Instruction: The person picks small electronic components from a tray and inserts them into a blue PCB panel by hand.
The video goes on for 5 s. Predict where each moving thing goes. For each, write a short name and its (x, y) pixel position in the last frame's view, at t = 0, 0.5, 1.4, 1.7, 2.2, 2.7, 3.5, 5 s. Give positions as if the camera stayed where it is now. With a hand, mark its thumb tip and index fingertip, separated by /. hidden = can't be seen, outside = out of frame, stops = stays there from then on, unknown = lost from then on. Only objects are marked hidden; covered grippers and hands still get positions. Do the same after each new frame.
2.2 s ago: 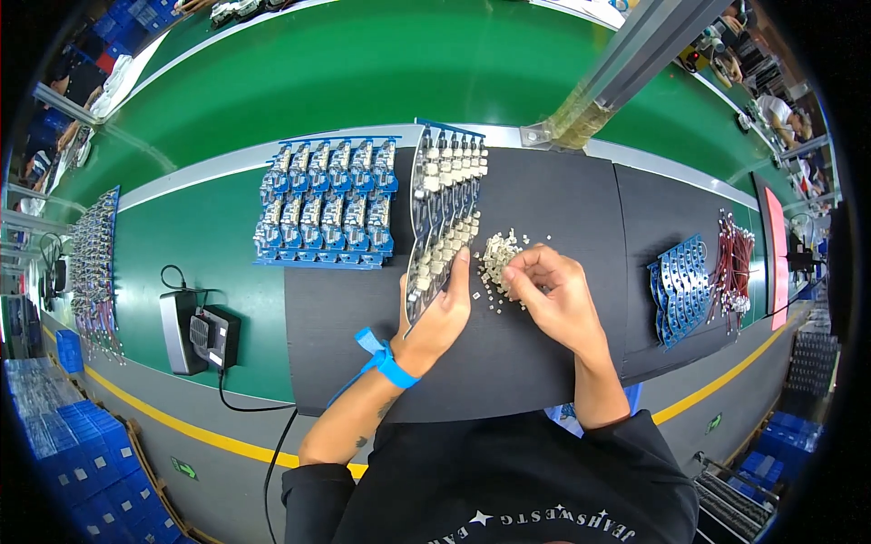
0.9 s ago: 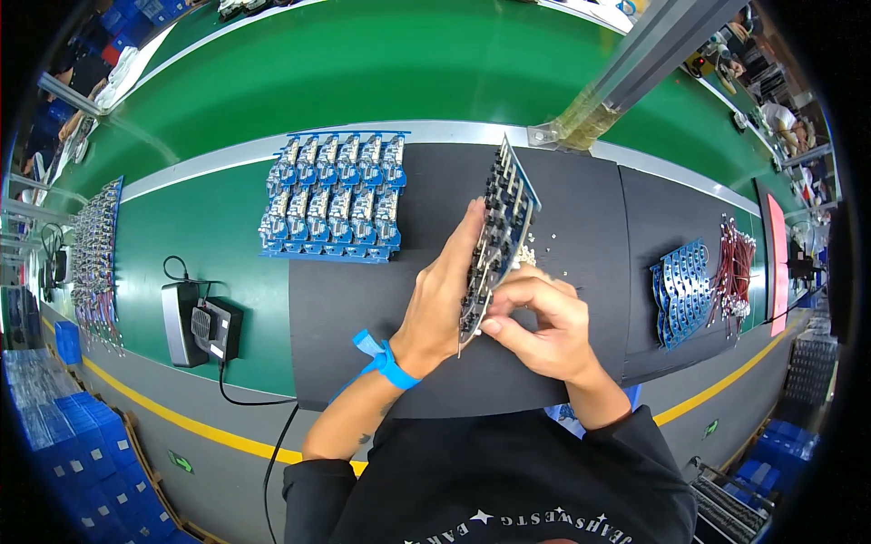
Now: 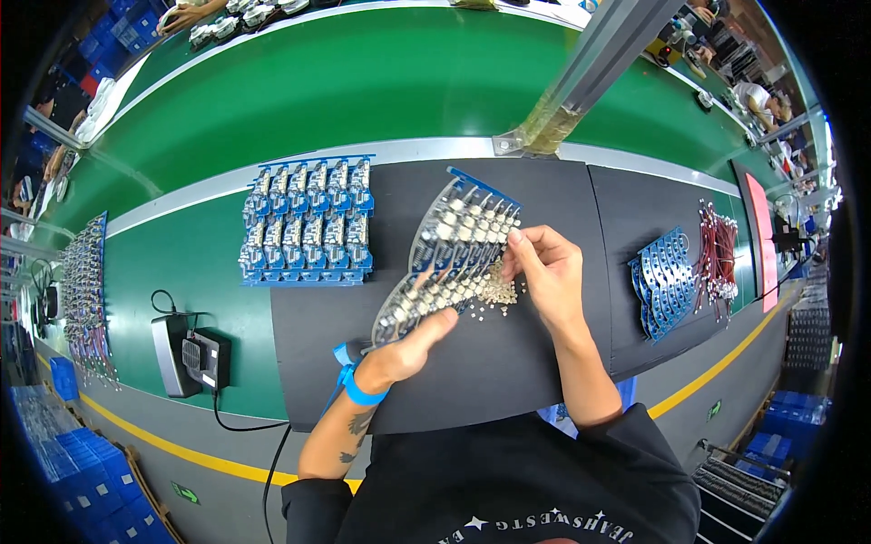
blue PCB panel: (449, 258) (447, 259) (468, 286) (474, 286) (463, 282) (432, 255) (440, 258) (410, 245)
left hand: (450, 313)/(452, 269) (448, 284)/(446, 266) (467, 306)/(464, 279) (468, 298)/(461, 271) (457, 295)/(453, 269) (435, 278)/(429, 261) (437, 283)/(432, 261) (421, 270)/(414, 254)
right hand: (512, 233)/(507, 239) (501, 242)/(499, 257) (504, 245)/(500, 246) (501, 249)/(498, 257) (501, 255)/(499, 256) (497, 260)/(497, 265) (495, 263)/(493, 265) (512, 267)/(505, 269)

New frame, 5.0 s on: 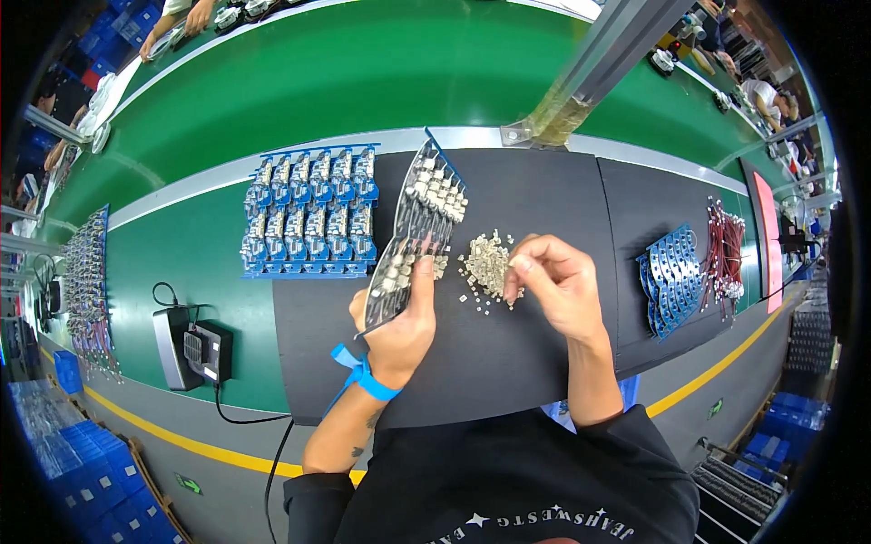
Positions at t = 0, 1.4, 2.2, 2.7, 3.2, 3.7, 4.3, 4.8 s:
blue PCB panel: (415, 235) (453, 258) (448, 255) (470, 273) (469, 269) (480, 276) (489, 277) (490, 278)
left hand: (426, 262)/(419, 244) (475, 298)/(473, 266) (471, 290)/(477, 265) (471, 298)/(475, 274) (472, 294)/(478, 268) (472, 295)/(481, 258) (474, 305)/(484, 253) (475, 304)/(487, 254)
right hand: (520, 260)/(513, 262) (494, 260)/(496, 265) (498, 265)/(503, 263) (487, 278)/(492, 273) (487, 283)/(492, 275) (483, 289)/(488, 283) (480, 302)/(487, 291) (486, 295)/(494, 289)

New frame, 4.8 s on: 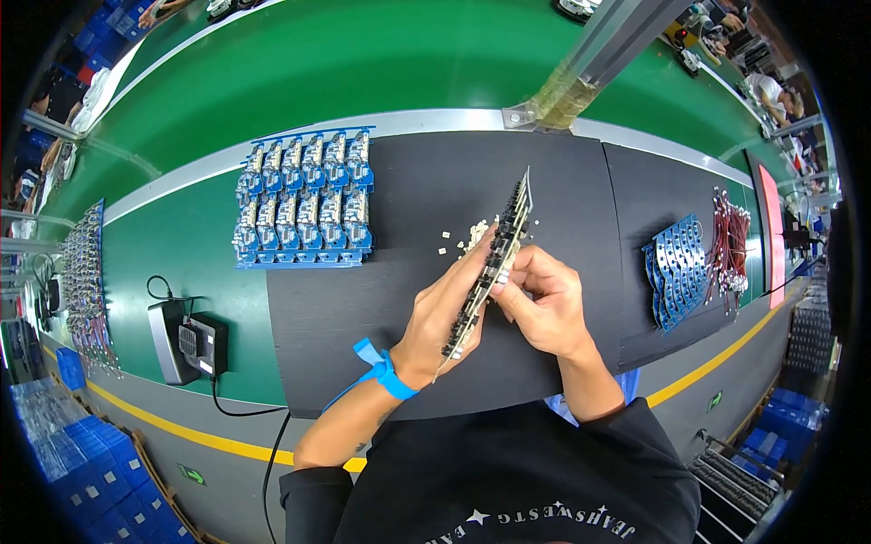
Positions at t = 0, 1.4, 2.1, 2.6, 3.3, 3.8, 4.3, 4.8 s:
blue PCB panel: (491, 268) (509, 264) (507, 264) (449, 235) (368, 214) (432, 231) (452, 261) (445, 260)
left hand: (475, 295)/(488, 243) (500, 302)/(490, 239) (496, 302)/(489, 242) (460, 281)/(451, 246) (419, 258)/(359, 211) (469, 289)/(452, 238) (461, 282)/(458, 262) (458, 283)/(453, 261)
right hand: (487, 286)/(495, 279) (483, 330)/(497, 317) (490, 330)/(502, 314) (461, 310)/(473, 293) (522, 307)/(542, 234) (517, 210)/(520, 199) (510, 223)/(506, 224) (513, 222)/(510, 223)

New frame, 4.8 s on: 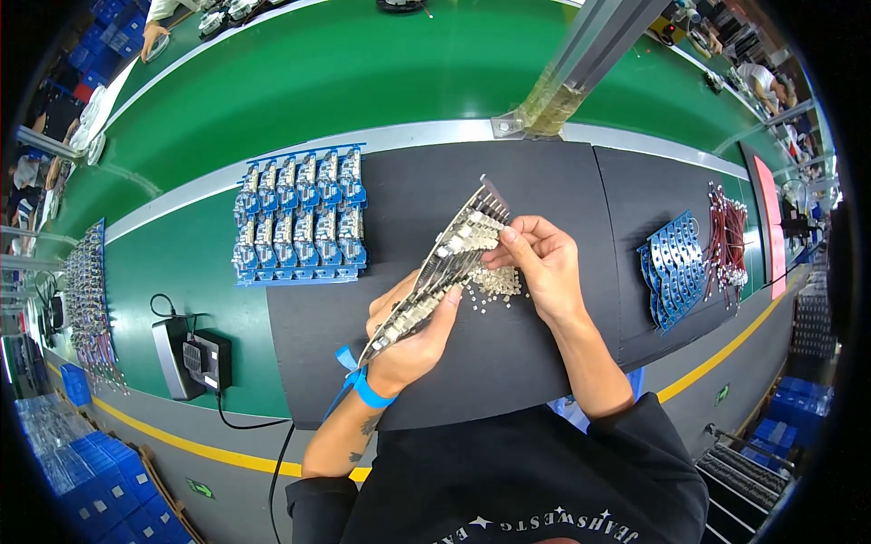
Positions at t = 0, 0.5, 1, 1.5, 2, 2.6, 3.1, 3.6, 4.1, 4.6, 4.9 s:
blue PCB panel: (438, 272) (455, 280) (460, 281) (476, 289) (475, 288) (483, 294) (492, 295) stops
left hand: (452, 294)/(446, 273) (457, 299)/(455, 272) (455, 295)/(457, 266) (469, 291)/(466, 275) (467, 292)/(465, 277) (472, 297)/(470, 273) (476, 306)/(476, 272) (481, 311)/(483, 270) stops
right hand: (504, 231)/(502, 232) (503, 232)/(504, 228) (500, 241)/(501, 239) (503, 240)/(502, 241) (508, 240)/(510, 239) (514, 239)/(514, 239) (518, 252)/(521, 244) (523, 245)/(527, 240) (531, 259)/(531, 253) (532, 258)/(534, 244) (537, 255)/(535, 246)

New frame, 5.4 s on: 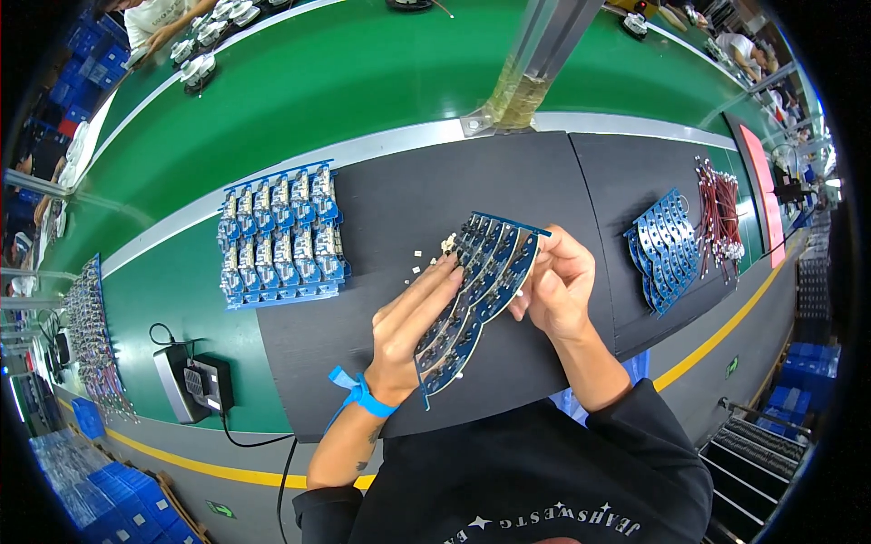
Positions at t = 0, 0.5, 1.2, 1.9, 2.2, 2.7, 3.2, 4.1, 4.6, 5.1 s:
blue PCB panel: (479, 296) (485, 295) (478, 293) (305, 259) (319, 253) (324, 235) (340, 226) (263, 239) (278, 230) (279, 234)
left hand: (463, 315)/(458, 272) (463, 313)/(459, 268) (457, 308)/(452, 263) (341, 277)/(310, 256) (350, 274)/(322, 254) (366, 275)/(339, 244) (366, 274)/(337, 231) (281, 269)/(288, 264) (284, 277)/(298, 299) (413, 311)/(420, 308)
right hand: (527, 269)/(526, 261) (530, 264)/(523, 255) (540, 255)/(533, 244) (490, 256)/(498, 195) (460, 368)/(452, 263) (442, 270)/(438, 243) (525, 207)/(524, 226) (532, 191)/(511, 204) (516, 202)/(505, 205) (641, 280)/(677, 246)

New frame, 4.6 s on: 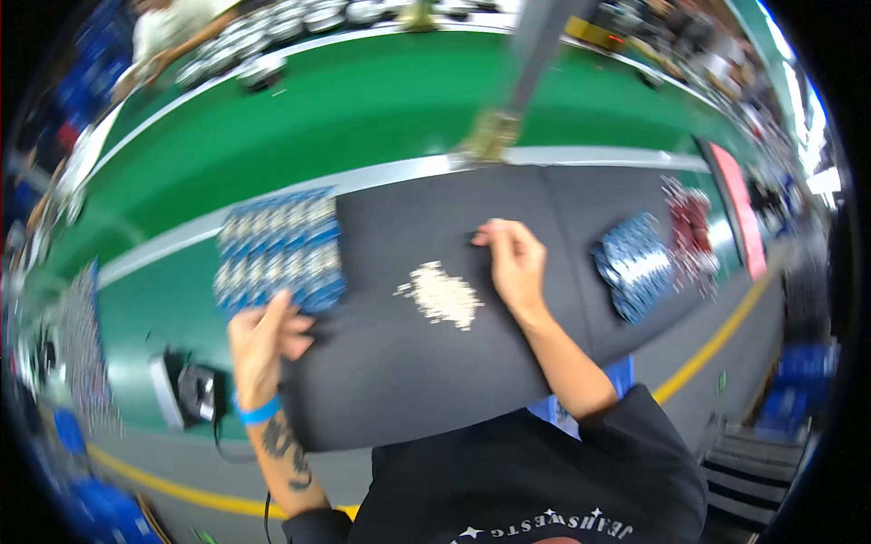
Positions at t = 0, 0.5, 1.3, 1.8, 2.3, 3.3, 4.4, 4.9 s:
blue PCB panel: (634, 264) (633, 257) (698, 205) (449, 261) (451, 306) (405, 267) (458, 287) (436, 281)
left hand: (284, 292)/(294, 315) (402, 325)/(409, 323) (444, 311)/(450, 300) (400, 357)/(431, 273) (424, 335)/(453, 319) (431, 312)/(429, 290) (436, 304)/(430, 272) (429, 309)/(428, 271)
right hand: (495, 228)/(485, 231) (616, 296)/(650, 263) (730, 255)/(723, 246) (525, 222)/(508, 225) (485, 237)/(470, 233) (441, 288)/(446, 294) (444, 285)/(445, 286) (437, 296)/(439, 288)

